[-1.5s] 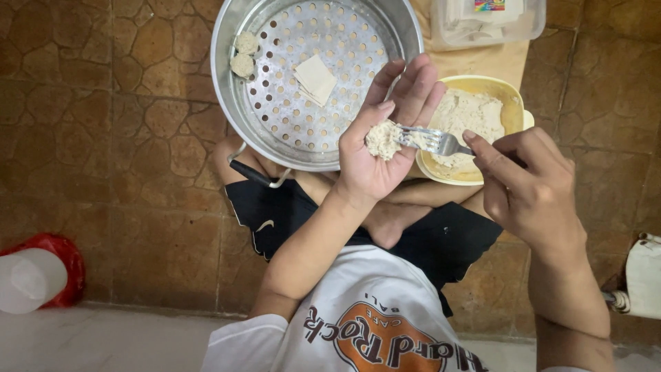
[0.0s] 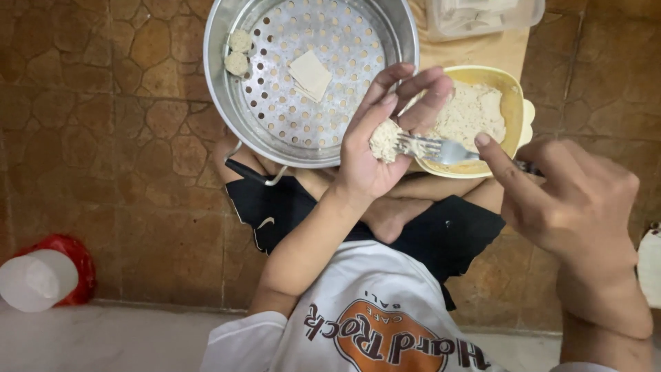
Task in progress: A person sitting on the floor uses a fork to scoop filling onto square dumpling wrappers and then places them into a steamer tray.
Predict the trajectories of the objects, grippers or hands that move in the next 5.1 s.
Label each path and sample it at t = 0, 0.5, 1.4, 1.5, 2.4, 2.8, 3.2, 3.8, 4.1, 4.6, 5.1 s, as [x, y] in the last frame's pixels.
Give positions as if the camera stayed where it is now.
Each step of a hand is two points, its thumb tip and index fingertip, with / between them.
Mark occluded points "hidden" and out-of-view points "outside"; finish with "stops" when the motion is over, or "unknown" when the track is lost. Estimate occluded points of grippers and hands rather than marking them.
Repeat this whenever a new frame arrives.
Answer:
metal fork: [473, 156] [477, 152] [468, 151] [487, 153] [463, 154] [474, 155] [470, 157] [466, 159] [469, 156] [475, 157] [498, 164]
left hand: [393, 101]/[409, 70] [373, 95]/[415, 53] [399, 96]/[410, 60] [399, 99]/[407, 63] [396, 97]/[407, 65] [381, 97]/[399, 61] [390, 104]/[399, 60] [393, 112]/[398, 66] [395, 110]/[409, 64] [402, 114]/[413, 68] [394, 103]/[411, 73]
right hand: [525, 151]/[483, 136] [540, 140]/[487, 131] [521, 140]/[486, 128] [541, 143]/[500, 128] [520, 142]/[478, 131] [524, 149]/[506, 139] [515, 150]/[484, 139] [520, 151]/[476, 138] [510, 151]/[478, 136] [520, 150]/[485, 135] [517, 160]/[510, 144]

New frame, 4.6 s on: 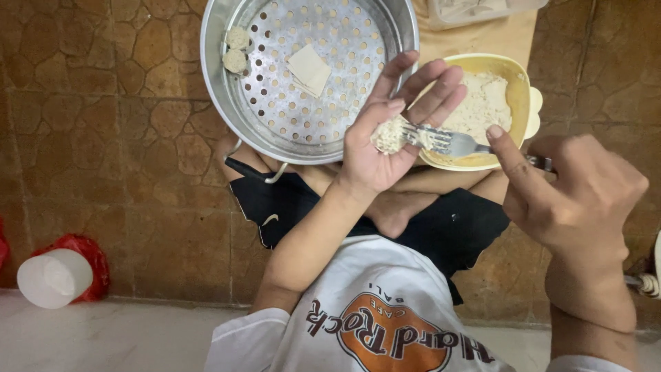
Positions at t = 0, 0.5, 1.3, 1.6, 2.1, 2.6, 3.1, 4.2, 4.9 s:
metal fork: [481, 149] [505, 155] [473, 139] [536, 115] [512, 99] [493, 96] [487, 97] [493, 102] [508, 135]
round filled dumpling: [389, 134] [393, 135] [393, 126] [388, 124] [379, 129] [383, 129] [382, 126] [381, 123] [393, 127]
left hand: [403, 106]/[414, 57] [394, 94]/[411, 63] [404, 93]/[426, 55] [395, 98]/[407, 57] [379, 99]/[400, 65] [380, 94]/[405, 64] [379, 92]/[404, 61] [382, 93]/[402, 59] [398, 97]/[418, 65]
right hand: [529, 140]/[491, 125] [526, 151]/[519, 135] [524, 130]/[487, 115] [574, 123]/[560, 117] [527, 93]/[542, 111] [507, 86]/[524, 96] [503, 94]/[514, 99] [507, 96]/[519, 108] [525, 127]/[543, 147]

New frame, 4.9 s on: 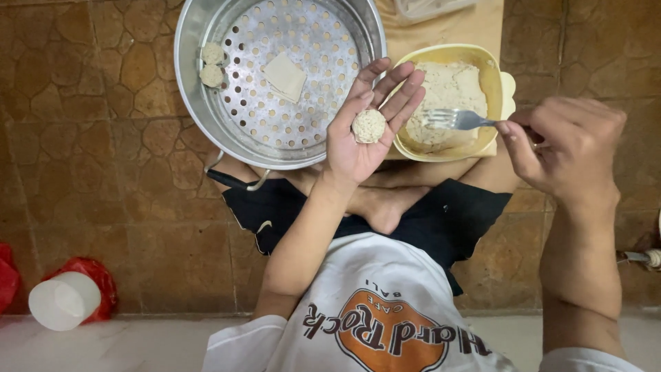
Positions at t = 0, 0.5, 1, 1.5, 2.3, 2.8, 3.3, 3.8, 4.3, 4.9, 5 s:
metal fork: [487, 123] [475, 98] [457, 101] [457, 102] [473, 104] [459, 112] [452, 114] [458, 115] [465, 108] [454, 127] [444, 126]
round filled dumpling: [369, 126] [363, 127] [365, 127] [363, 127] [360, 124] [362, 124] [360, 124] [356, 123] [360, 123] [370, 128] [370, 128]
left hand: [371, 96]/[386, 63] [364, 97]/[376, 63] [363, 97]/[378, 64] [363, 96]/[376, 64] [358, 95]/[374, 63] [361, 96]/[376, 64] [357, 95]/[372, 64] [354, 95]/[367, 63] [358, 96]/[372, 64] [370, 94]/[389, 67] [370, 95]/[389, 67]
right hand: [504, 114]/[523, 132] [486, 87]/[508, 97] [465, 87]/[490, 99] [467, 98]/[475, 93] [484, 96]/[500, 103] [467, 97]/[489, 116] [464, 107]/[483, 113] [469, 110]/[477, 118] [477, 103]/[481, 113] [473, 121]/[472, 122] [475, 126]/[458, 119]

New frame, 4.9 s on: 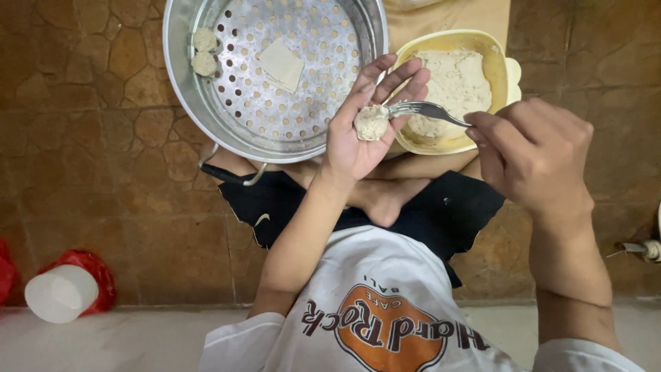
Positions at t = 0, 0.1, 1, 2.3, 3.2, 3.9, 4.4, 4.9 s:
metal fork: [459, 122] [448, 122] [450, 133] [442, 146] [461, 138] [446, 137] [455, 146] [463, 136]
left hand: [371, 87]/[392, 58] [371, 89]/[392, 59] [365, 103]/[367, 54] [364, 93]/[397, 73] [365, 92]/[392, 69] [364, 88]/[392, 68] [354, 87]/[375, 55] [351, 80]/[365, 43]
right hand: [478, 116]/[478, 117] [481, 121]/[463, 114] [481, 136]/[458, 118] [469, 136]/[450, 124] [481, 120]/[485, 119] [468, 121]/[465, 119] [475, 135]/[476, 130] [475, 123]/[486, 117]

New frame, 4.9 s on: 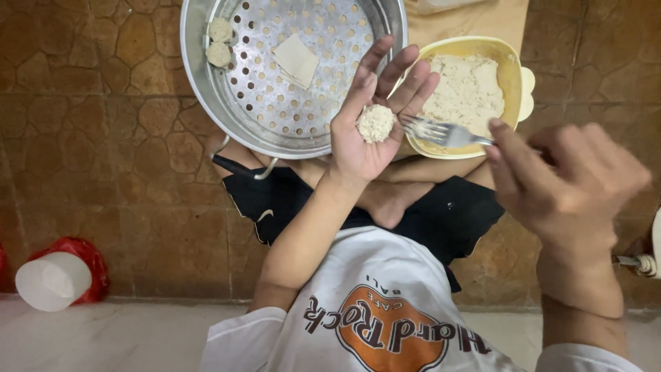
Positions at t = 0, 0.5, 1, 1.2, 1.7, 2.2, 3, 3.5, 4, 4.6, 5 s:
metal fork: [477, 139] [462, 142] [465, 139] [468, 139] [476, 130] [504, 119] [484, 100] [481, 106] [480, 108] [478, 112] [476, 113]
round filled dumpling: [376, 123] [377, 125] [383, 129] [378, 130] [389, 121] [370, 112] [363, 114] [366, 114] [369, 117] stops
left hand: [371, 77]/[388, 40] [375, 79]/[388, 45] [388, 92]/[400, 53] [384, 89]/[393, 51] [384, 99]/[405, 43] [370, 75]/[376, 39] [356, 76]/[374, 41] [360, 77]/[377, 41] [365, 82]/[382, 44] [362, 76]/[386, 45] [365, 78]/[390, 46]
right hand: [491, 127]/[502, 121] [481, 127]/[483, 123] [486, 122]/[479, 118] [484, 124]/[489, 116] [499, 115]/[497, 110] [521, 110]/[526, 106] [503, 94]/[515, 109] [495, 97]/[511, 109] [495, 103]/[512, 105] [494, 114]/[504, 108] [492, 104]/[510, 119]

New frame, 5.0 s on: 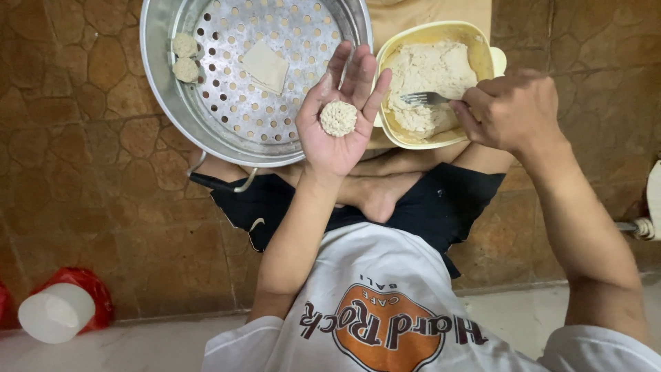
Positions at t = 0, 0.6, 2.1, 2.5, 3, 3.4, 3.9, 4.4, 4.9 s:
metal fork: [448, 100] [459, 100] [433, 123] [435, 125] [426, 123] [434, 125] [446, 121] [449, 127] [459, 122]
round filled dumpling: [339, 118] [341, 118] [355, 124] [354, 124] [348, 122] [345, 121] [348, 126] stops
left hand: [327, 80]/[346, 45] [330, 82]/[349, 46] [357, 95]/[358, 52] [356, 92]/[358, 47] [352, 95]/[350, 39] [348, 91]/[347, 35] [359, 105]/[352, 42] [346, 90]/[351, 43] [330, 67]/[375, 43]
right hand: [463, 89]/[483, 103] [474, 94]/[484, 100] [455, 128]/[448, 112] [450, 134]/[443, 118] [451, 138]/[442, 124] [456, 129]/[444, 117] [470, 122]/[455, 110] [483, 123]/[465, 121] [502, 103]/[474, 104]

